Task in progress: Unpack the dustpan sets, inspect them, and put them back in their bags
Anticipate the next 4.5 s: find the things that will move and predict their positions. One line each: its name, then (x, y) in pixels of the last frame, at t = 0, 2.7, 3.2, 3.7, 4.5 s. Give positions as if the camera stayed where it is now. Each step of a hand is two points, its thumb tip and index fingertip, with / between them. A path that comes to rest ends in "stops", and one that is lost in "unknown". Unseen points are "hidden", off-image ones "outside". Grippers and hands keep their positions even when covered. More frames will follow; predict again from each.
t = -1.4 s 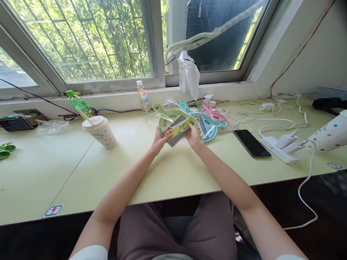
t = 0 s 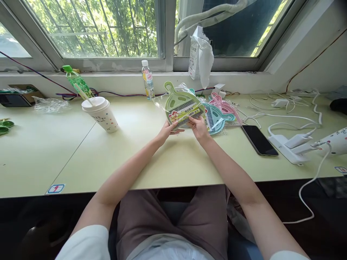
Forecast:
green dustpan and brush set: (182, 108) (152, 138) (151, 140) (169, 115) (177, 112)
clear plastic bag: (173, 106) (145, 153) (145, 154) (169, 117) (176, 118)
right hand: (188, 116)/(193, 113) (169, 136)/(163, 124) (167, 139)/(161, 127) (178, 121)/(181, 114) (184, 120)/(189, 116)

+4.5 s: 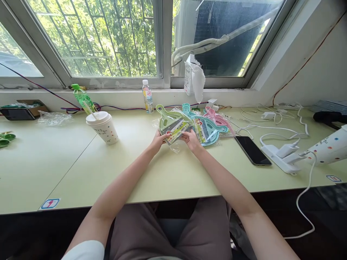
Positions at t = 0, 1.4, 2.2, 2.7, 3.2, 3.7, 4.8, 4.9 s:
green dustpan and brush set: (175, 125) (175, 126) (175, 126) (176, 126) (175, 125) (175, 125) (163, 128) (164, 129)
clear plastic bag: (173, 130) (174, 129) (174, 130) (175, 130) (174, 130) (174, 129) (163, 128) (164, 129)
left hand: (171, 135)/(168, 128) (172, 135)/(168, 127) (171, 134)/(167, 127) (173, 134)/(168, 126) (172, 136)/(167, 124) (171, 136)/(167, 125) (155, 132)/(158, 131) (155, 132)/(158, 131)
right hand: (182, 132)/(186, 128) (181, 132)/(186, 128) (181, 131)/(186, 128) (182, 131)/(186, 127) (182, 131)/(186, 128) (182, 130)/(185, 128) (181, 130)/(177, 129) (182, 129)/(177, 130)

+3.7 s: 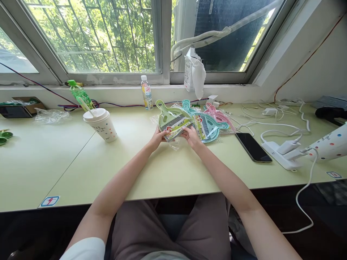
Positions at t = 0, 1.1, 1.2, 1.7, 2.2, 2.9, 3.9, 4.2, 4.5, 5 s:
green dustpan and brush set: (175, 122) (163, 125) (163, 126) (169, 124) (170, 124) (174, 119) (172, 121) stops
clear plastic bag: (173, 126) (163, 125) (163, 126) (168, 126) (169, 126) (173, 120) (172, 123) stops
left hand: (170, 133)/(167, 122) (154, 129)/(157, 128) (154, 129)/(157, 128) (162, 136)/(165, 131) (165, 137)/(166, 130) (165, 125)/(168, 125) (163, 126)/(160, 127) stops
right hand: (182, 127)/(185, 125) (181, 127)/(176, 126) (181, 126)/(177, 127) (185, 124)/(182, 122) (183, 126)/(181, 122) (187, 125)/(187, 120) (180, 126)/(184, 118) stops

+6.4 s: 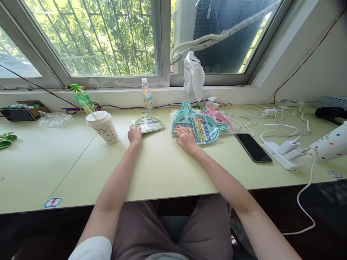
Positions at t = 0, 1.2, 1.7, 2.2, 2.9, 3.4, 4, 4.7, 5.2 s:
teal dustpan: (183, 122) (183, 122) (179, 124) (168, 128) (165, 125) (168, 129) (173, 129) (176, 125) (176, 126)
teal hand brush: (184, 121) (183, 120) (180, 123) (168, 127) (165, 125) (168, 129) (173, 129) (177, 125) (176, 126)
clear plastic bag: (181, 123) (180, 123) (177, 126) (168, 132) (165, 129) (166, 133) (147, 124) (133, 120) (140, 118)
colorful paper label card: (181, 129) (181, 130) (177, 130) (170, 135) (170, 129) (173, 132) (177, 130) (181, 126) (180, 127)
left hand: (140, 128)/(135, 125) (151, 132)/(150, 127) (157, 123)/(164, 133) (158, 130)/(160, 130) (159, 133)/(161, 128) (156, 125)/(162, 129) (137, 121)/(144, 120) (141, 125)/(142, 124) (142, 125)/(143, 124)
right hand: (177, 138)/(173, 132) (183, 135)/(178, 134) (177, 136)/(170, 137) (168, 144)/(162, 147) (175, 130)/(177, 130) (177, 130)/(180, 126) (182, 128)/(185, 123) (186, 126)/(189, 121) (185, 126)/(188, 123)

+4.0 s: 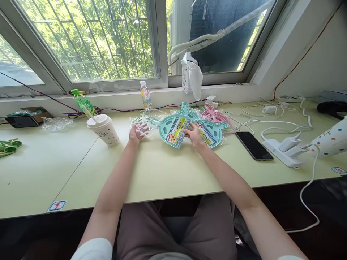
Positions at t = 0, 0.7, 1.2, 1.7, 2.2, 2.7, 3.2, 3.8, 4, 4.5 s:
teal dustpan: (173, 130) (176, 126) (176, 127) (175, 127) (173, 129) (167, 131) (158, 130) (169, 128) (180, 129) (175, 131)
teal hand brush: (173, 130) (177, 126) (176, 127) (176, 127) (174, 129) (167, 131) (160, 131) (170, 128) (172, 128) (178, 128)
clear plastic bag: (146, 126) (133, 122) (139, 121) (133, 123) stops
colorful paper label card: (177, 131) (180, 127) (180, 127) (179, 128) (176, 129) (174, 133) (179, 142) (186, 155) stops
left hand: (138, 123)/(144, 122) (141, 127)/(142, 126) (143, 127)/(144, 126) (145, 130)/(133, 126) (163, 127)/(160, 121) (156, 128)/(147, 121) (147, 124)/(141, 120) (167, 129)/(167, 124) (176, 136)/(176, 130) (177, 136)/(176, 129)
right hand: (181, 129)/(184, 123) (186, 126)/(188, 121) (185, 127)/(188, 123) (184, 127)/(187, 123) (182, 128)/(186, 125) (179, 130)/(179, 129) (183, 137)/(183, 137) (172, 133)/(174, 126) (174, 134)/(176, 130) (175, 134)/(178, 132)

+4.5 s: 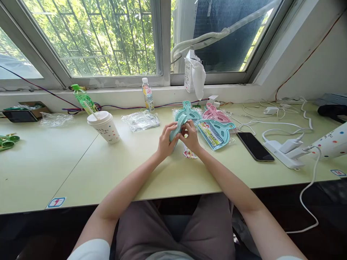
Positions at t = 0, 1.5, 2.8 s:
teal dustpan: (177, 130) (157, 145) (167, 145)
teal hand brush: (181, 126) (179, 145) (168, 147)
left hand: (179, 135)/(178, 128) (159, 132)/(158, 133) (166, 137)/(163, 136)
right hand: (177, 133)/(180, 131) (177, 135)/(182, 138) (169, 135)/(169, 134)

